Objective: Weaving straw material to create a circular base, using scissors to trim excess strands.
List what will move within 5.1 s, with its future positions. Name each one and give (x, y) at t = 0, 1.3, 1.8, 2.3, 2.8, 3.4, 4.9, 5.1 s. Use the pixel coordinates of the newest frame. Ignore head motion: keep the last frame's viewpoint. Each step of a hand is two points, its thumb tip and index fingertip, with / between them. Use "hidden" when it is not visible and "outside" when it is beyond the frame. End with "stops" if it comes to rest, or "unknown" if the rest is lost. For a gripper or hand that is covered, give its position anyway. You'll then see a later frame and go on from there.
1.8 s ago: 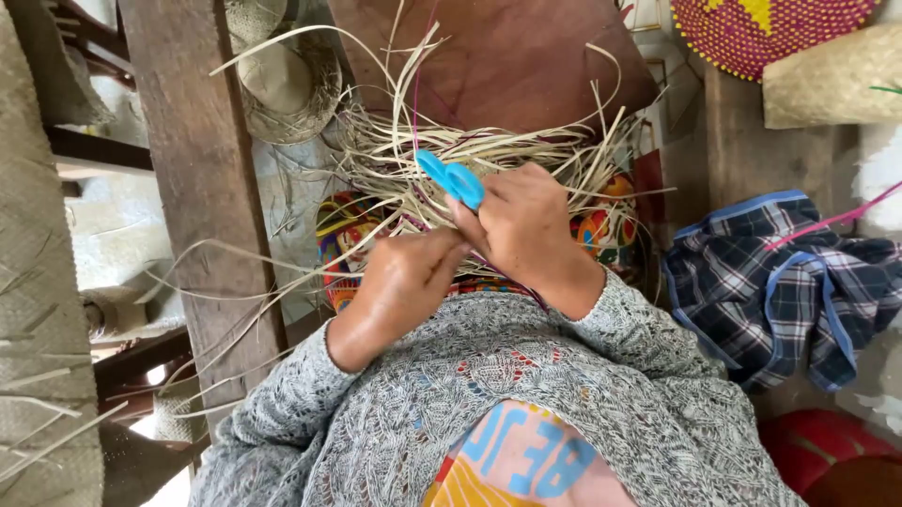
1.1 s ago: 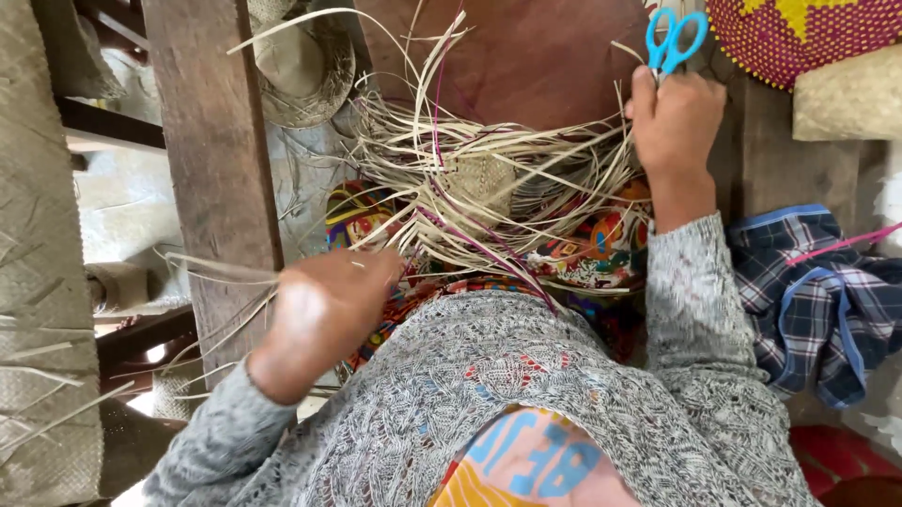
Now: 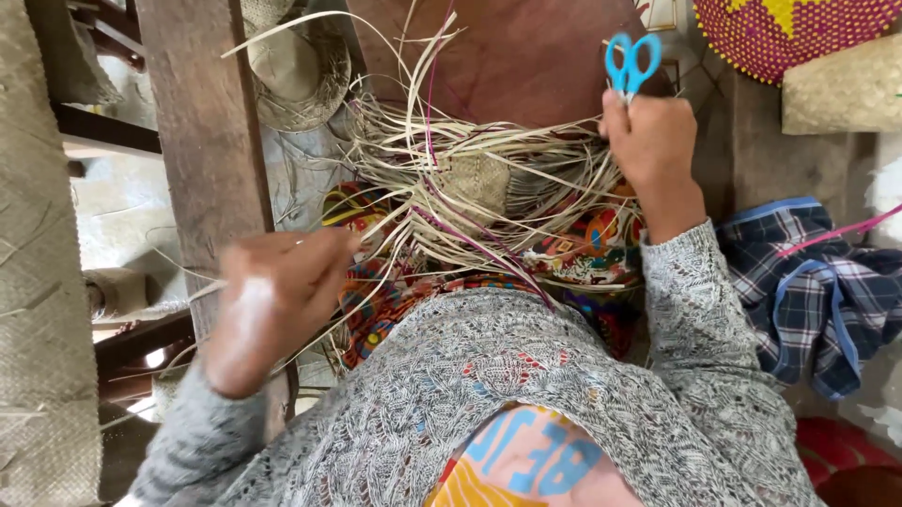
blue-handled scissors: (630, 77) (490, 161) (657, 72) (462, 186) (630, 77) (540, 102) (563, 110) (458, 188)
long pale straw strip: (458, 211) (365, 272) (471, 218) (350, 264) (458, 222) (421, 219) (457, 221) (353, 273)
left hand: (352, 248)/(352, 256) (473, 239)/(477, 240) (384, 241)/(390, 233) (436, 270)/(450, 268) (362, 282)/(351, 295) (367, 253)/(376, 277) (440, 249)/(445, 251) (452, 247)/(454, 252)
right hand: (593, 101)/(617, 141) (471, 180)/(506, 197) (630, 82)/(612, 116) (449, 206)/(494, 250) (587, 93)/(600, 133) (516, 127)/(539, 159) (520, 131)/(544, 165) (443, 202)/(478, 225)

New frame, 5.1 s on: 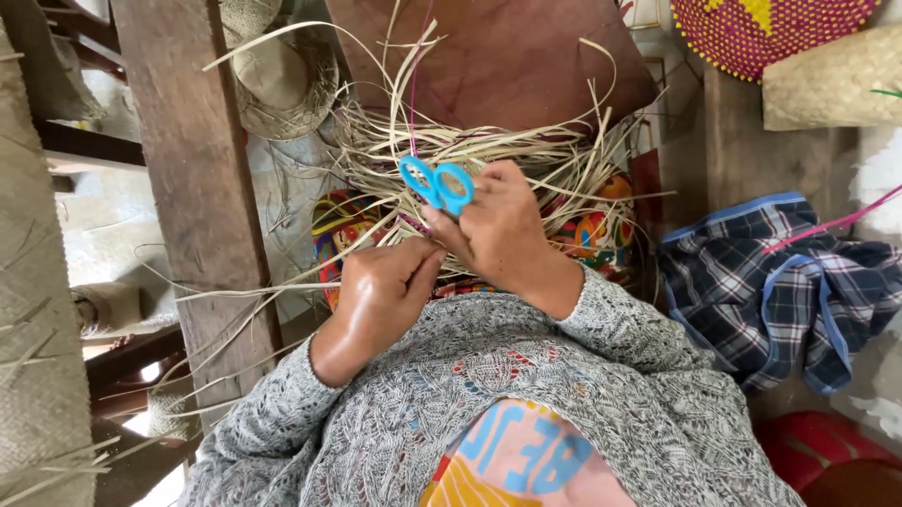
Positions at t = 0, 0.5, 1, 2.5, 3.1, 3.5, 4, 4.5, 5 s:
blue-handled scissors: (441, 196) (573, 92) (566, 127) (464, 326) (559, 159) (489, 223) (570, 126) (637, 84) (651, 74)
long pale straw strip: (338, 284) (434, 237) (417, 157) (337, 170) (461, 198) (447, 226) (449, 225) (416, 243) (397, 269)
left hand: (438, 254)/(440, 260) (348, 301)/(355, 301) (393, 244)/(396, 232) (311, 125)/(306, 125) (441, 230)/(443, 229) (460, 240)/(450, 257) (386, 274)/(389, 282) (243, 363)/(241, 365) (198, 402)/(217, 383)
right hand: (426, 211)/(462, 232) (541, 116)/(561, 145) (535, 143)/(519, 167) (444, 328)/(455, 328) (535, 175)/(523, 179) (455, 219)/(481, 216) (530, 134)/(554, 143) (612, 86)/(600, 123) (621, 85)/(608, 123)

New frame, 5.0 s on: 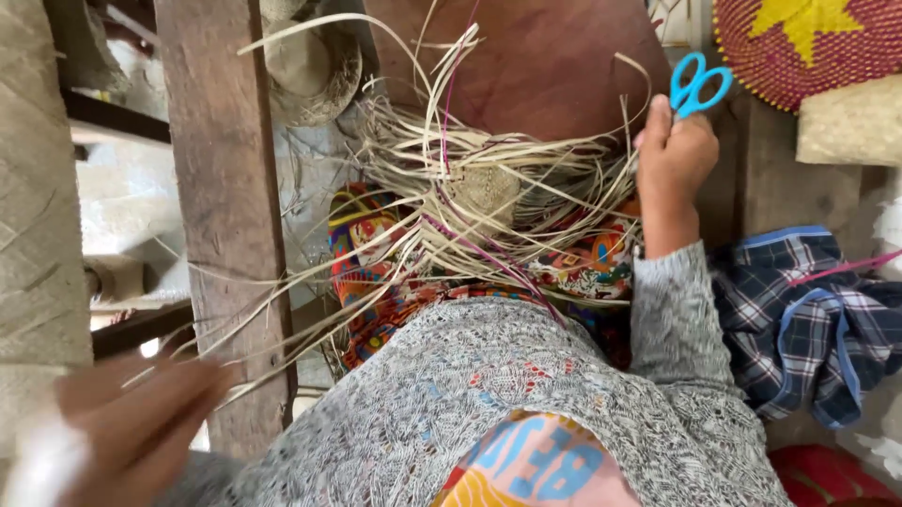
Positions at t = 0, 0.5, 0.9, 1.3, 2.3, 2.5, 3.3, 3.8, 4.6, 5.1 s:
blue-handled scissors: (692, 96) (448, 231) (670, 106) (494, 211) (503, 193) (572, 127) (524, 238) (482, 249) (684, 95) (513, 234)
long pale straw strip: (423, 270) (408, 292) (417, 230) (467, 264) (460, 256) (453, 239) (465, 273) (441, 255) (464, 230) (472, 250)
left hand: (221, 390)/(242, 372) (442, 309)/(441, 315) (202, 356)/(229, 313) (429, 265)/(436, 278) (438, 278)/(426, 300) (384, 302)/(383, 308) (454, 275)/(423, 303) (436, 264)/(433, 278) (310, 317)/(316, 315) (460, 261)/(459, 271)
right hand: (660, 104)/(642, 140) (444, 251)/(485, 291) (641, 121)/(653, 159) (475, 224)/(473, 255) (472, 197)/(501, 200) (537, 134)/(557, 150) (492, 231)/(511, 209) (447, 249)/(469, 235) (648, 100)/(632, 140) (483, 228)/(500, 219)

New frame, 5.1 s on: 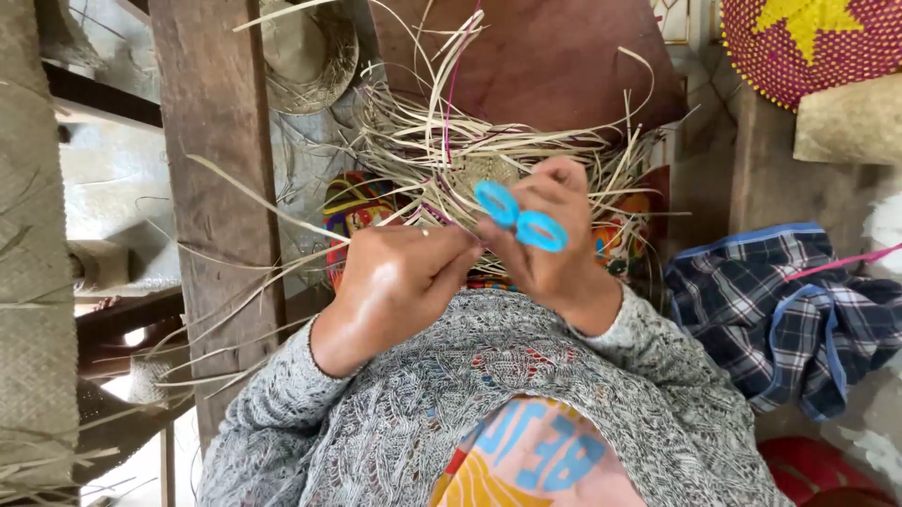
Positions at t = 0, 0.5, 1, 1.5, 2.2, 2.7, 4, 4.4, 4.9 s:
blue-handled scissors: (517, 224) (538, 204) (583, 124) (765, 101) (503, 264) (553, 281) (700, 155) (554, 210) (558, 218)
long pale straw strip: (476, 239) (466, 225) (472, 222) (462, 203) (453, 229) (457, 236) (455, 221) stops
left hand: (464, 249)/(464, 260) (437, 244)/(439, 250) (403, 267)/(406, 280) (344, 268)/(339, 292) (384, 271)/(383, 288) (396, 273)/(396, 294) (370, 276)/(359, 302) (369, 282)/(372, 298) (369, 277)/(374, 297)
right hand: (487, 218)/(503, 209) (452, 222)/(470, 209) (552, 127)/(577, 136) (714, 90)/(691, 89) (465, 252)/(476, 228) (501, 243)/(507, 241) (694, 148)/(697, 165) (535, 194)/(558, 177) (527, 185)/(539, 193)

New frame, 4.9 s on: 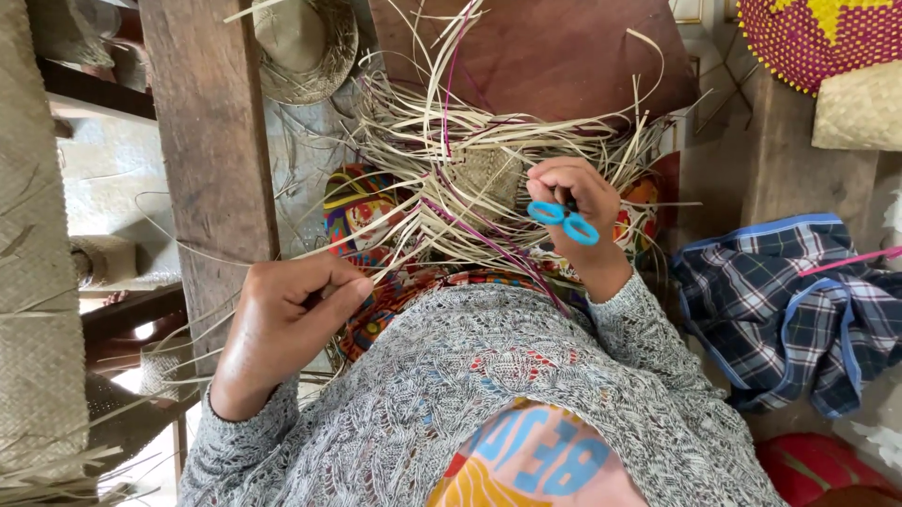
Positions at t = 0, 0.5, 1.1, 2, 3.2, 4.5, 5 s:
blue-handled scissors: (564, 214) (597, 245) (681, 138) (561, 242) (705, 95) (575, 134) (553, 135)
long pale straw strip: (451, 225) (460, 231) (427, 210) (490, 256) (414, 207) (516, 199) (508, 209)
left hand: (368, 280)/(373, 301) (372, 277)/(375, 297) (248, 282)/(251, 295) (481, 265)/(464, 282) (237, 285)/(244, 277) (496, 225)/(501, 224) (485, 237)/(469, 259)
right hand: (532, 179)/(544, 188) (538, 234)/(539, 240) (697, 149)/(696, 154) (506, 229)/(497, 247) (681, 95)/(663, 124) (529, 143)/(559, 143) (522, 140)/(545, 164)

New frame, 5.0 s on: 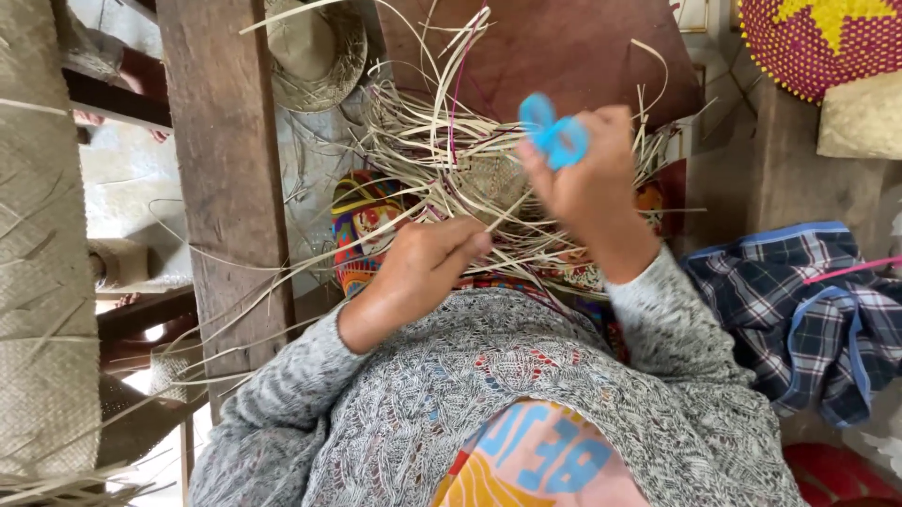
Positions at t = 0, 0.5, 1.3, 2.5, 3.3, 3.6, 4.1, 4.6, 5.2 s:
blue-handled scissors: (554, 139) (554, 285) (495, 246) (496, 177) (490, 161) (490, 162) (499, 176) (523, 167) (681, 198)
long pale straw strip: (510, 211) (487, 234) (428, 225) (354, 187) (331, 188) (333, 189) (349, 191) (364, 190) (434, 190)
left hand: (488, 239)/(472, 261) (466, 246)/(477, 263) (402, 221)/(413, 216) (263, 188)/(279, 181) (192, 192)/(205, 182) (373, 186)/(377, 175) (440, 172)/(439, 178) (433, 178)/(431, 181) (409, 174)/(414, 188)
right hand: (523, 144)/(547, 168) (495, 253)/(495, 232) (482, 257)/(479, 252) (471, 192)/(478, 195) (468, 180)/(470, 184) (474, 168)/(478, 169) (494, 164)/(495, 167) (527, 165)/(530, 160) (674, 220)/(654, 208)

